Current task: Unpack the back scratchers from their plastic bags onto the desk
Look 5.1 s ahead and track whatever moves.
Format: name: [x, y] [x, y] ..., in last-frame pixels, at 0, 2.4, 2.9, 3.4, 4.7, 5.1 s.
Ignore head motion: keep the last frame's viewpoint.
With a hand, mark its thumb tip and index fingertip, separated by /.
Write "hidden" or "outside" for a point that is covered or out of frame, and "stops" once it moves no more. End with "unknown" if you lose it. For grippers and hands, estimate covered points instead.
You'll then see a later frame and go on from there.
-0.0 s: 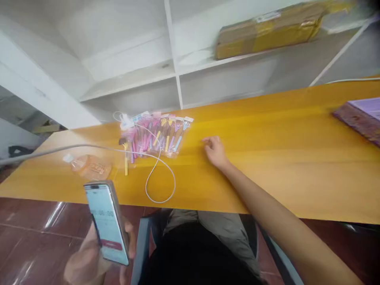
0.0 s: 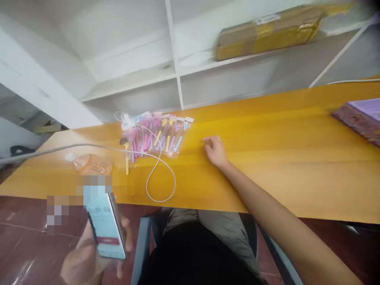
smartphone: [105, 222] [113, 165] [113, 165] [113, 165] hidden [114, 165]
plastic bottle with orange label: [91, 166] [79, 169] [77, 160] [74, 151] stops
left hand: [93, 244]/[117, 215] [90, 169]/[75, 176] unknown
right hand: [208, 147]/[203, 141] [206, 151]/[200, 148] [206, 153]/[199, 149] [203, 153]/[197, 150] [194, 150]/[190, 146] [195, 150]/[190, 146]

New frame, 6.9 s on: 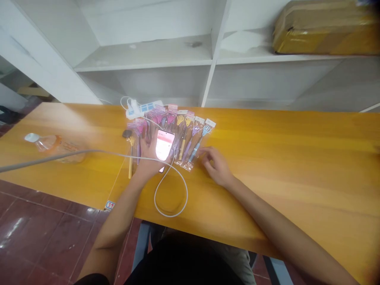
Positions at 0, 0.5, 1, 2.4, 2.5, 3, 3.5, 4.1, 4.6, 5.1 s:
smartphone: [163, 150] [182, 150] [193, 155] stops
right hand: [203, 159]/[197, 151] [191, 150]/[182, 148] [193, 158]/[196, 148] [210, 150]/[198, 150] [210, 150]/[198, 150] [210, 150]/[198, 150] [205, 153]/[198, 150] [207, 152]/[198, 149] [207, 151]/[198, 149] [207, 152]/[199, 152]

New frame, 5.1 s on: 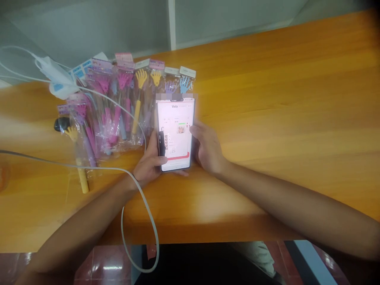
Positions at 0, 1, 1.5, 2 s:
right hand: [188, 124]/[176, 127] [193, 115]/[183, 139] unknown

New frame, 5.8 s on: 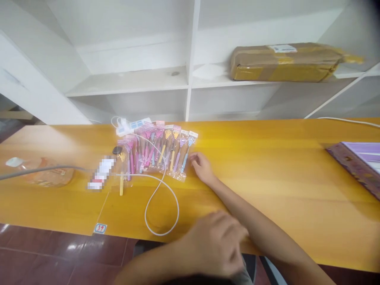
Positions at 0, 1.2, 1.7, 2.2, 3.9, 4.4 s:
white cable: [161, 181] [153, 180] hidden hidden [118, 195] [118, 195]
white power strip: [134, 126] [134, 126] [134, 126] [134, 127] [119, 133] [119, 133]
bagged yellow back scratcher: [122, 173] [122, 173] [116, 174] [109, 175] stops
blue back scratcher: [186, 156] [186, 156] [186, 156] [186, 156] [188, 155] [202, 173]
clear plastic bag with pink header: [186, 156] [186, 156] [186, 156] [186, 156] [188, 155] [202, 170]
bagged purple back scratcher: [179, 154] [179, 154] [179, 154] [179, 154] [185, 154] [200, 176]
left hand: [205, 219]/[203, 199] [165, 146]/[148, 141] unknown

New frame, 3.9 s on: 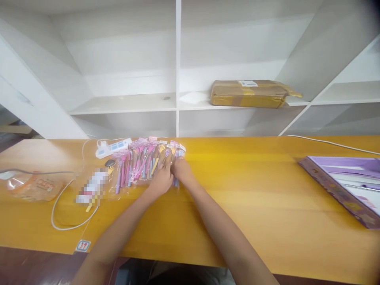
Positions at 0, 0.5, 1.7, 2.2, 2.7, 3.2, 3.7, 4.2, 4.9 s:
blue back scratcher: [178, 168] [190, 185] [183, 210] [181, 208] [180, 205] [181, 204] [182, 207] [183, 204] [186, 202]
clear plastic bag with pink header: [178, 168] [189, 181] [184, 206] [183, 203] [181, 200] [184, 197] [182, 200] [188, 191] [192, 189]
bagged purple back scratcher: [175, 166] [187, 187] [176, 214] [176, 213] [173, 210] stops
left hand: [171, 173]/[175, 165] [190, 173]/[185, 164] [198, 185]/[197, 181] [198, 186]/[197, 181] [195, 185]/[194, 176] [199, 193]/[203, 181] [198, 196]/[203, 183] [195, 195]/[202, 182] [196, 197]/[203, 193]

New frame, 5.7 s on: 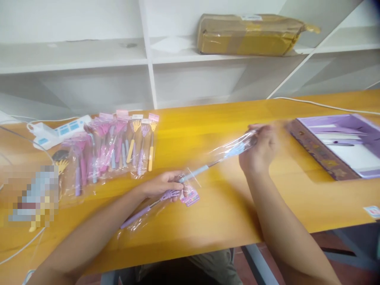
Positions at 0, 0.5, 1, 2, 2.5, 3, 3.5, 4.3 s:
blue back scratcher: [213, 164] [207, 153] [206, 161] [195, 160] [194, 158] [194, 158] [198, 164] [204, 162]
clear plastic bag with pink header: [235, 149] [232, 128] [217, 140] [271, 129] [278, 133] [290, 136] stops
left hand: [186, 187]/[191, 182] [186, 179]/[184, 186] [185, 181]/[192, 181] [186, 184]/[188, 185] [186, 184]/[188, 186] [188, 185]/[188, 186] [186, 177]/[187, 182] [189, 177]/[181, 186]
right hand: [262, 126]/[238, 129] [236, 131]/[227, 133] [223, 134]/[219, 134] [271, 116]/[273, 116] [274, 123]/[274, 121] [189, 162]/[186, 162] [202, 150]/[198, 158] [215, 146]/[214, 154]

